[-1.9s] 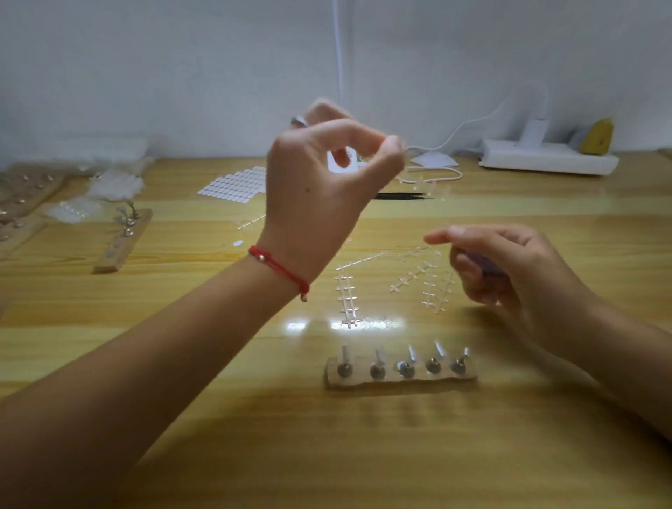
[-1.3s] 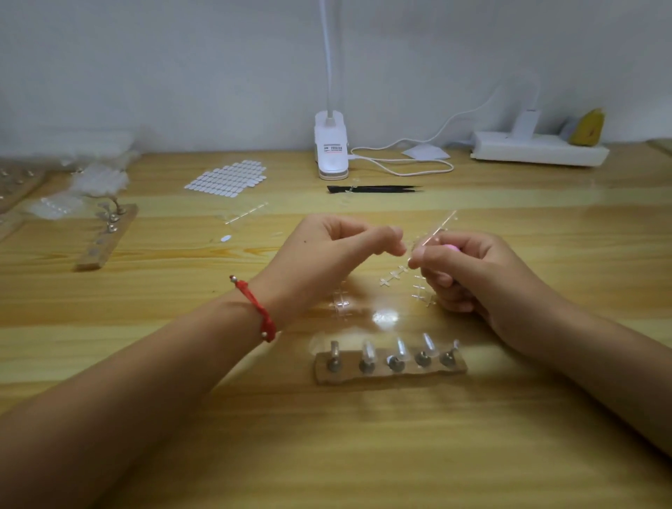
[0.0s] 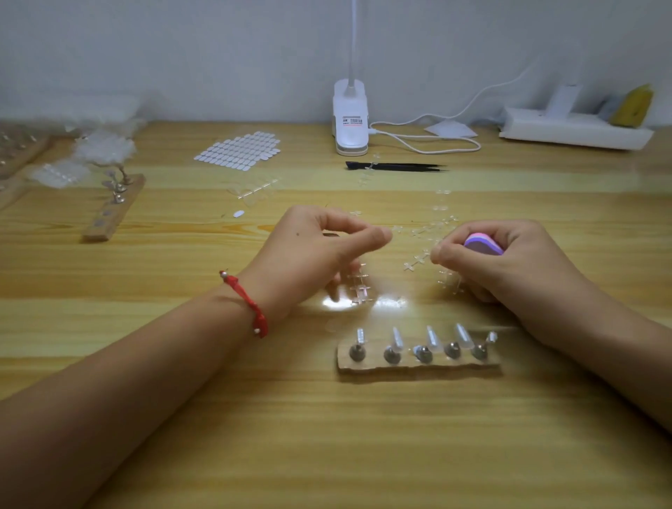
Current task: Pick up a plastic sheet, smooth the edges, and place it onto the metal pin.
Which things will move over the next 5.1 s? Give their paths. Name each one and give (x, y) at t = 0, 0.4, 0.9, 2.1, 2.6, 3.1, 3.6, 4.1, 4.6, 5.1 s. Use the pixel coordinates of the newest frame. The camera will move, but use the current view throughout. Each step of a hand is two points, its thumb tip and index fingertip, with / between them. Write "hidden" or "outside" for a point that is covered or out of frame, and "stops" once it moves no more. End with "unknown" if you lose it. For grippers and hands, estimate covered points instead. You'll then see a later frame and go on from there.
pink and purple nail buffer: (483, 246) (466, 239) (422, 246) (427, 243) (432, 237) (430, 241) (429, 240) (418, 258) stops
small clear plastic nail tip: (397, 231) (398, 228) (402, 226) (409, 250) (412, 259) (416, 260) (416, 263) (409, 242) stops
left hand: (403, 231)/(388, 240) (399, 221)/(397, 235) (399, 223)/(401, 237) (412, 245)/(409, 264) (415, 253)/(411, 269) (415, 254)/(413, 273) (418, 260)/(411, 274) (411, 243)/(409, 262) stops
right hand: (421, 250)/(437, 265) (463, 235)/(416, 215) (445, 257)/(416, 219) (440, 252)/(423, 228) (443, 246)/(420, 228) (442, 245)/(414, 223) (440, 243)/(410, 221) (436, 251)/(405, 226) (437, 252)/(416, 233) (439, 255)/(425, 231)

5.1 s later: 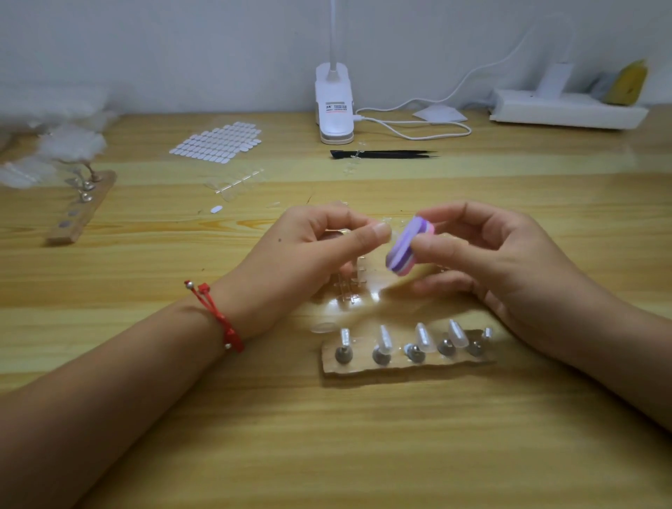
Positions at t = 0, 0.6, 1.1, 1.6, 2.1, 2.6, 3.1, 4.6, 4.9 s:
pink and purple nail buffer: (408, 246) (415, 244) (420, 251) (418, 252) (461, 232) (458, 234) (470, 237) (490, 247) (487, 247)
small clear plastic nail tip: (394, 232) (401, 252) (406, 262) (404, 254) (399, 232) (407, 240) (420, 239) (486, 332) (486, 332)
left hand: (395, 234)/(394, 250) (398, 249)/(396, 264) (406, 257)/(400, 272) (400, 253)/(397, 268) (405, 236)/(398, 248) (423, 253)/(406, 243) (432, 247)/(416, 228) (559, 378)/(511, 295) (297, 261)/(320, 247)
right hand: (428, 245)/(413, 220) (427, 243)/(406, 221) (418, 250)/(409, 225) (418, 249)/(397, 225) (447, 220)/(435, 213) (409, 233)/(400, 247) (425, 240)/(419, 267) (454, 207)/(417, 220) (449, 206)/(415, 217)

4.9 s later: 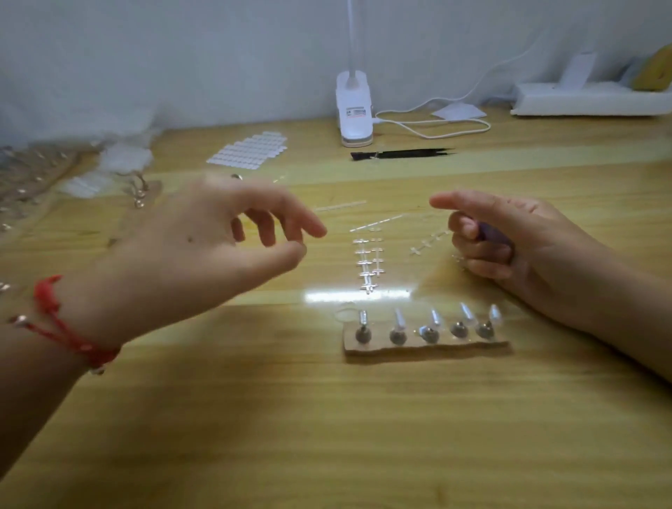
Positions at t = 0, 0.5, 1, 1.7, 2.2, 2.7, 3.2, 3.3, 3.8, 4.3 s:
pink and purple nail buffer: (495, 234) (492, 235) (481, 219) stops
large clear plastic nail tip: (346, 314) (350, 305) (357, 240) (348, 274) (330, 287) (322, 290) (325, 295) (328, 291) (362, 314) (361, 315)
left hand: (318, 249)/(338, 237) (361, 309)/(361, 302) (360, 252)/(357, 239) (361, 281)/(349, 273) (326, 287)/(336, 289) (315, 283)/(333, 279) (337, 307)/(320, 261) (344, 303)/(313, 254) (387, 339)/(347, 257) (392, 338)/(355, 270)
right hand: (457, 198)/(426, 209) (456, 203)/(426, 206) (442, 234)/(419, 229) (441, 237)/(421, 231) stops

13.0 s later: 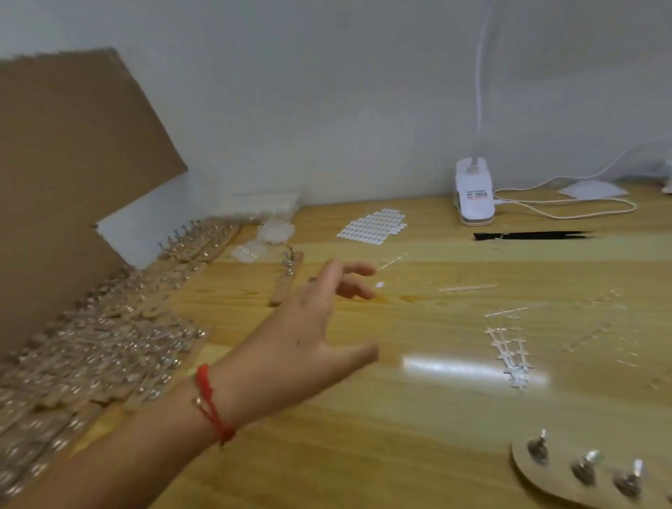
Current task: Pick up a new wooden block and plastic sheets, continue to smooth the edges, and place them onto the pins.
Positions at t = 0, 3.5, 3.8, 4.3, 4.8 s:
oval wooden block with five pins: (614, 480) (614, 480) (614, 480) (606, 488) outside
full strip of clear nail tips: hidden hidden outside outside (652, 348)

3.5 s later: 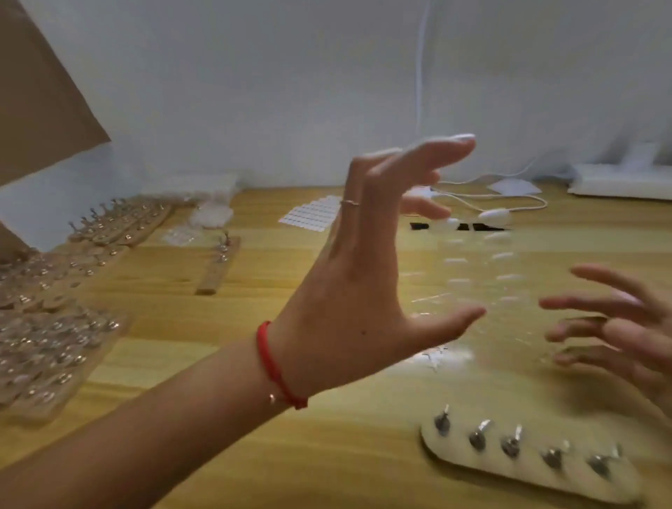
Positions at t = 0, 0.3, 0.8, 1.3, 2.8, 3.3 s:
oval wooden block with five pins: (525, 460) (525, 460) (505, 454) (508, 484) (530, 475) (530, 475)
full strip of clear nail tips: hidden (561, 315) (564, 335) (544, 330) (515, 357) (523, 397)

